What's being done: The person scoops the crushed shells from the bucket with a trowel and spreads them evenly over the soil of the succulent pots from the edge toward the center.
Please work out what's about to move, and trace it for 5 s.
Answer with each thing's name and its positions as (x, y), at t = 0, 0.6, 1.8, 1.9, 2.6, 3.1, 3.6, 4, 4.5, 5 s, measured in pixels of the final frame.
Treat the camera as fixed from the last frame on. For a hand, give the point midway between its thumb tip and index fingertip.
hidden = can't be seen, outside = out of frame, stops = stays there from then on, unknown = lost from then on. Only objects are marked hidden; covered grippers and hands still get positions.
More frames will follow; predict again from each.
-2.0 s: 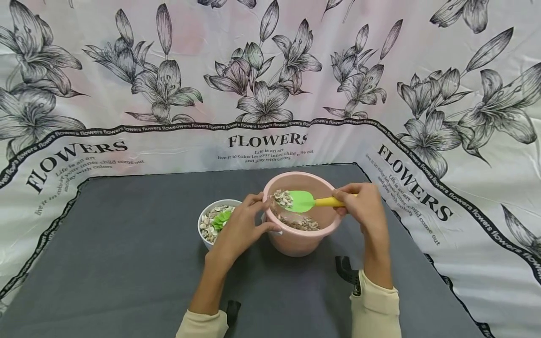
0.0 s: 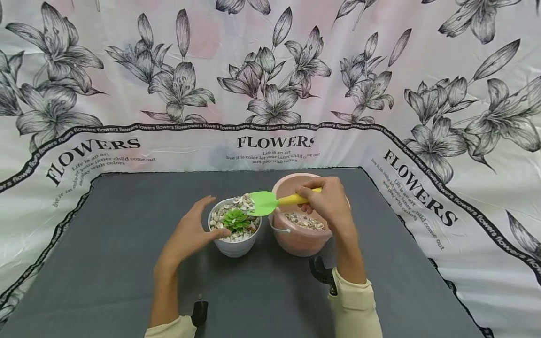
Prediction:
green trowel with yellow handle: (276, 202) (249, 205) (249, 201) (250, 200) (335, 183) (321, 212) (311, 209) (312, 210) (330, 205) (324, 203)
white pot with succulent: (235, 226) (232, 226) (237, 228) (238, 228) (249, 222) stops
left hand: (228, 212) (227, 223) (233, 229) (236, 228) (241, 211) (288, 212) (287, 212) (286, 212) (286, 211) (263, 207)
right hand: (301, 192) (265, 192) (265, 190) (265, 189) (348, 179) (333, 212) (330, 208) (332, 199) (356, 197) (351, 195)

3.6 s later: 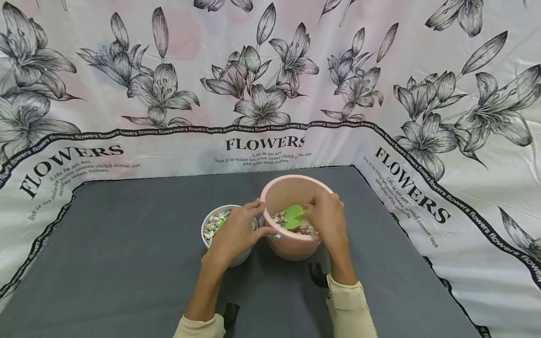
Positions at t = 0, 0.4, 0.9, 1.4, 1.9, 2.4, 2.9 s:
green trowel with yellow handle: (301, 212) (303, 212) (321, 207) (314, 206) (274, 213) (248, 215) (249, 212)
white pot with succulent: (219, 229) (219, 229) (219, 229) (219, 229) (219, 229) (218, 243) (220, 242)
left hand: (276, 216) (275, 217) (274, 216) (251, 212) (223, 221) (222, 229) (225, 239)
right hand: (320, 211) (322, 200) (347, 198) (341, 197) (301, 200) (269, 201) (264, 197)

